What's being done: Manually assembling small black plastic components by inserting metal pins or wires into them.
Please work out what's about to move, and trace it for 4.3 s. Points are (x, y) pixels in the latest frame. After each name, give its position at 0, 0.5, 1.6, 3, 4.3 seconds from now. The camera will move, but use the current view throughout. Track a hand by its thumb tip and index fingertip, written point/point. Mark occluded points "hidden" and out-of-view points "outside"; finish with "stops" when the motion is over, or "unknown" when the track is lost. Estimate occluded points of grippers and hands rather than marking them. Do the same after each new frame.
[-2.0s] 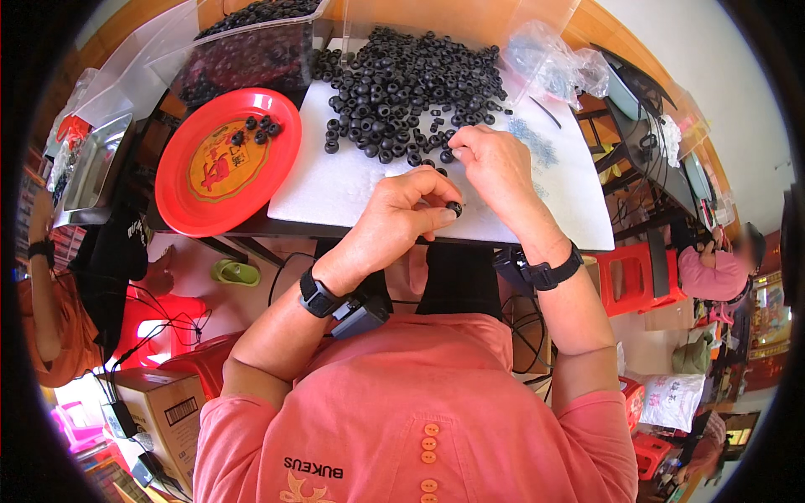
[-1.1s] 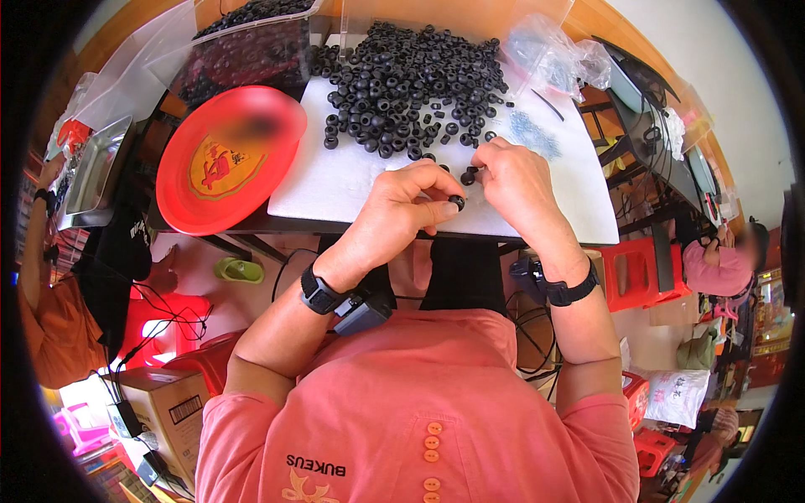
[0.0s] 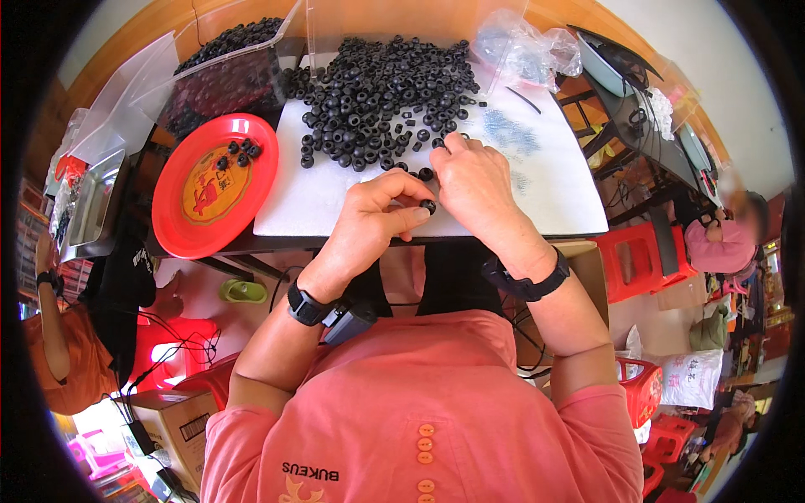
round black plastic wheel: (428, 206) (425, 206) (411, 204) stops
left hand: (422, 214)/(431, 202) (422, 212)/(429, 202) (402, 211)/(413, 200) (408, 202)/(417, 194) (401, 210)/(409, 200)

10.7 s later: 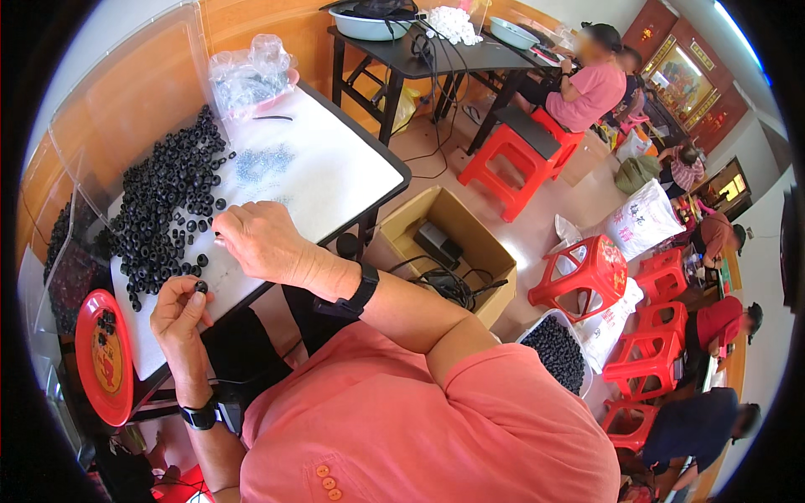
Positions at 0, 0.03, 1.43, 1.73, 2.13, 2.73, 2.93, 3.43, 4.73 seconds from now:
round black plastic wheel: (201, 287) (201, 286) (208, 281) (217, 272) (222, 262) (224, 259) (224, 257) (222, 243) (221, 251)
left hand: (198, 292)/(195, 281) (198, 291)/(195, 280) (200, 284)/(203, 277) (209, 276)/(210, 269) (216, 268)/(217, 256) (221, 264)/(224, 255) (220, 260)/(224, 249) (217, 247)/(221, 235) (217, 256)/(221, 245)

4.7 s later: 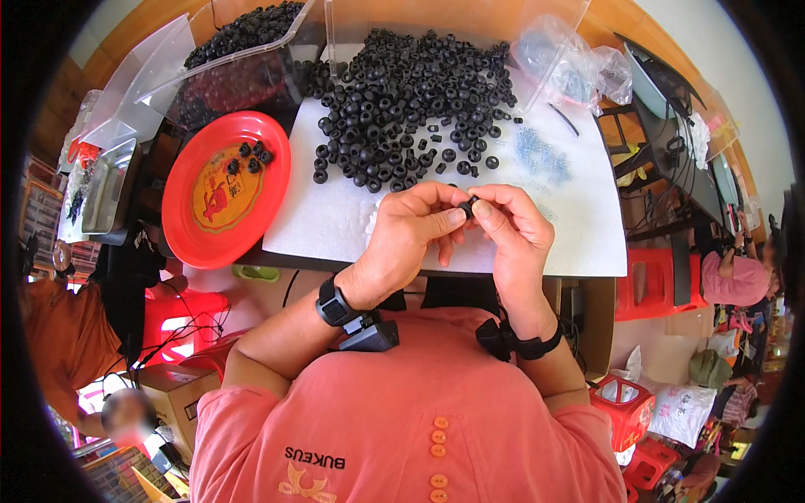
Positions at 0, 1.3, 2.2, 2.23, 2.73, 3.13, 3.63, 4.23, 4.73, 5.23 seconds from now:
round black plastic wheel: (465, 210) (467, 214) (465, 225) (465, 224) (471, 223) (474, 226) (477, 220) (494, 255) (503, 249) hidden
left hand: (459, 212)/(467, 204) (463, 216)/(467, 206) (459, 221)/(466, 215) (458, 220)/(465, 213) (463, 224)/(469, 226) (469, 228)/(473, 233) (467, 217)/(471, 224) (449, 240)/(462, 227) (476, 262)/(496, 249) (485, 250)/(498, 242)
right hand: (480, 204)/(475, 192) (484, 215)/(482, 203) (474, 237)/(479, 216) (471, 239)/(477, 218) (472, 230)/(483, 215) (468, 235)/(481, 220) (464, 223)/(480, 215) (484, 264)/(503, 252) (492, 258)/(497, 251) (510, 249)/(509, 248)

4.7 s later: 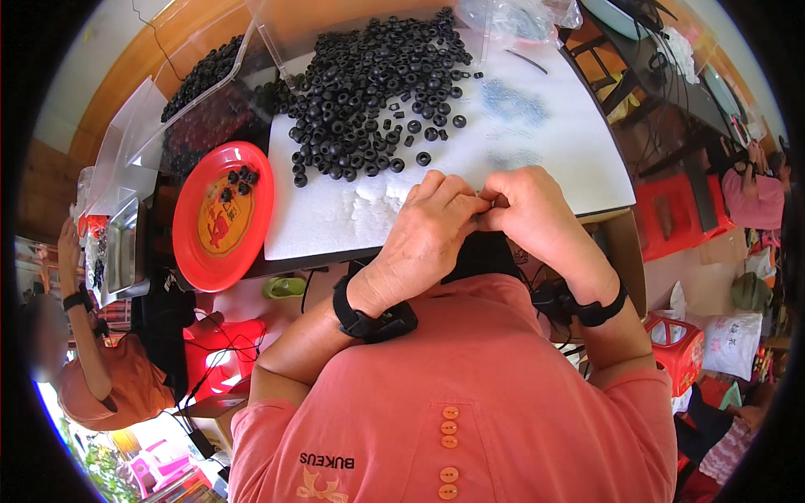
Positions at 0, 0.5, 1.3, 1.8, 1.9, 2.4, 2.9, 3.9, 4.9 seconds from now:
round black plastic wheel: (493, 204) hidden hidden hidden hidden hidden (234, 181) hidden hidden
left hand: (469, 223)/(484, 205) (476, 209)/(484, 198) (474, 205)/(480, 199) (484, 201)/(481, 197) (486, 199)/(482, 198) (492, 223)/(491, 213) (234, 189)/(232, 176) (487, 233)/(485, 174) (409, 228)/(416, 205)
right hand: (486, 216)/(490, 208) (502, 202)/(501, 202) (502, 198)/(500, 198) (505, 195)/(504, 193) (507, 192)/(506, 189) (517, 180)/(515, 183) (531, 181)/(526, 180) (505, 157)/(497, 147) (492, 146)/(482, 143)

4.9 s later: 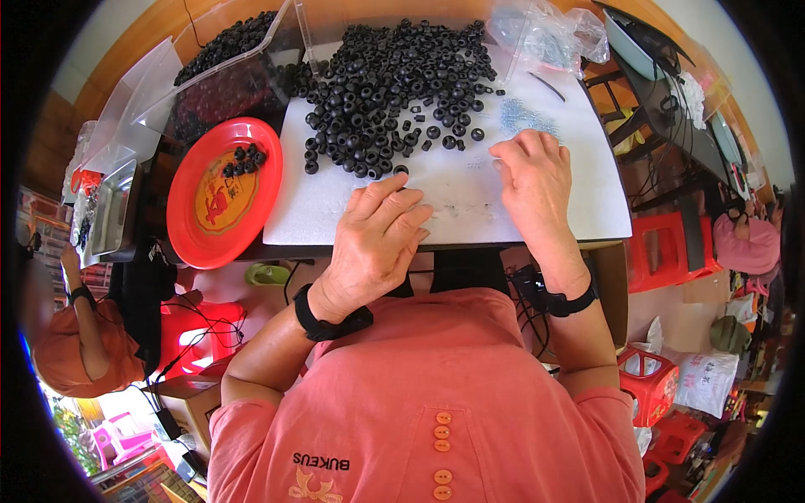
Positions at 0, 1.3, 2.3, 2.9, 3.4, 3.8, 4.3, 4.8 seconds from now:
left hand: (416, 230)/(427, 209) (374, 217)/(398, 201) (454, 318)/(473, 296) (444, 315)/(455, 295) (422, 307)/(429, 291) (429, 304)/(432, 290) (418, 301)/(414, 287) (415, 291)/(408, 280)
right hand: (505, 163)/(497, 159) (485, 203)/(481, 195) stops

